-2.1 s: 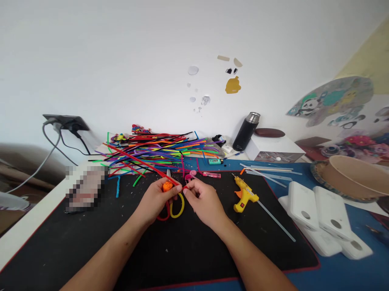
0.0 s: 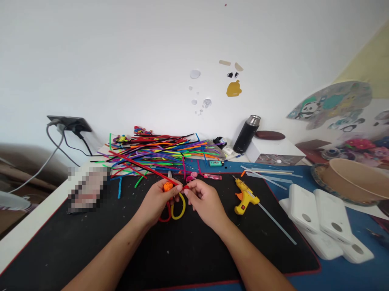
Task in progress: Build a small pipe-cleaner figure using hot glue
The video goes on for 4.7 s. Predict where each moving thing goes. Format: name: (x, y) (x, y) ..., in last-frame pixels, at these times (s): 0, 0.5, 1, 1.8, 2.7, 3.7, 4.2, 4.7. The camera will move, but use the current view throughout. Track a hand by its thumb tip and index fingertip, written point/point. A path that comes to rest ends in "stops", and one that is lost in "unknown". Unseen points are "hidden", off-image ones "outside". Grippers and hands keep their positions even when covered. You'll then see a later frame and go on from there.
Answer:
red pipe cleaner: (155, 172) (158, 167) (162, 169) (190, 164) (159, 175) (159, 179) (158, 180) (169, 163)
right hand: (185, 190)/(186, 192) (186, 195)/(186, 199) (185, 192)/(184, 194) (183, 197)/(185, 203) (185, 191)/(185, 196) (187, 187)/(187, 190) (188, 188)/(188, 193) (185, 194)/(184, 197)

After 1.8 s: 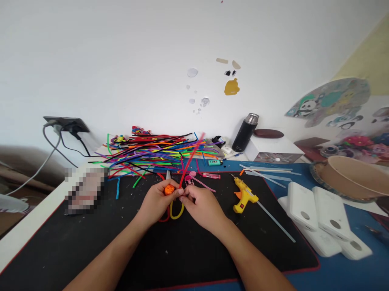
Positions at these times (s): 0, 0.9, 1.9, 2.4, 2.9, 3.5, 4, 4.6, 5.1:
red pipe cleaner: (188, 163) (157, 175) (156, 178) (156, 180) (167, 163) (159, 172) (158, 174) (161, 170) (182, 164)
right hand: (182, 197)/(184, 202) (184, 191)/(184, 195) (185, 186)/(185, 190) (186, 187)/(186, 193) (183, 194)/(183, 197) (184, 191)/(184, 195) (182, 190)/(182, 192) (185, 191)/(186, 195) (182, 195)/(182, 198)

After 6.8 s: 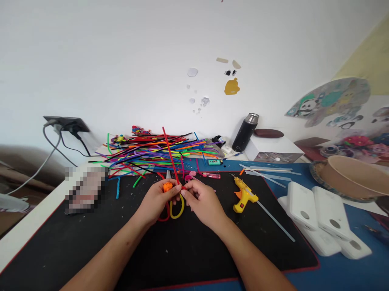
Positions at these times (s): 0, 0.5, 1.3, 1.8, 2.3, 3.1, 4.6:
red pipe cleaner: (173, 163) (164, 170) (177, 166) (164, 169) (163, 168) (167, 167) (168, 168)

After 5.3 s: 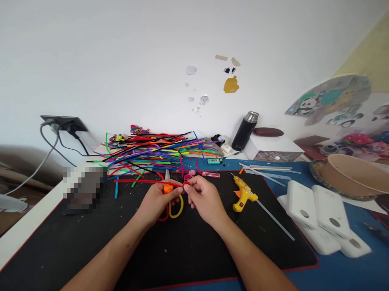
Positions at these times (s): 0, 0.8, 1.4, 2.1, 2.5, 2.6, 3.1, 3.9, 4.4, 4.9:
red pipe cleaner: (155, 182) (162, 174) (166, 170) (162, 179) (161, 177) (163, 175) (163, 180) (163, 177) (163, 177) (163, 180)
left hand: (185, 187)/(184, 188) (183, 190)/(182, 189) (184, 191)/(181, 193) (185, 190)/(182, 189) (182, 194)/(180, 195) (182, 195)/(180, 195) (185, 187)/(181, 188) (182, 190)/(181, 189) (184, 185)/(181, 187) (186, 189)/(184, 191)
right hand: (185, 186)/(186, 189) (184, 191)/(184, 194) (183, 193)/(182, 194) (185, 189)/(184, 193) (184, 195)/(182, 198) (184, 195)/(181, 197) (183, 188)/(183, 191) (184, 193)/(182, 195) (182, 188)/(182, 191) (185, 183)/(187, 188)

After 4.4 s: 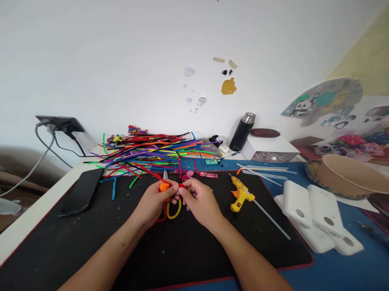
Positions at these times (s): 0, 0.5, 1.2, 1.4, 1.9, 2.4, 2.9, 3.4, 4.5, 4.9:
red pipe cleaner: (160, 178) (161, 181) (172, 178) (174, 178) (165, 175) (165, 175) (168, 176) (161, 179) stops
left hand: (182, 186)/(178, 188) (184, 189)/(182, 191) (181, 193)/(179, 195) (181, 195)/(178, 196) (182, 186)/(178, 189) (181, 189)/(179, 190) (180, 193)/(176, 195) (181, 188)/(178, 189) (176, 190)/(174, 192) (177, 191)/(175, 192)

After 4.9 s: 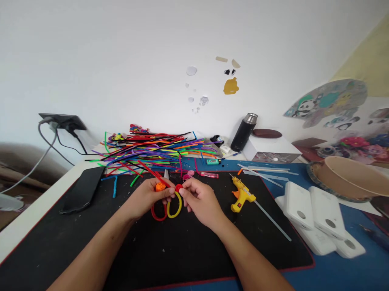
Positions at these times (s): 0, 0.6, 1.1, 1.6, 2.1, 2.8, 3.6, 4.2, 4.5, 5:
red pipe cleaner: (162, 179) (167, 178) (164, 180) (164, 180) (166, 183) (166, 181) (176, 179) (171, 176) stops
orange pipe-cleaner ball: (160, 187) (161, 187) (164, 187) (164, 188) (167, 191) (164, 187) (164, 190) (165, 187) stops

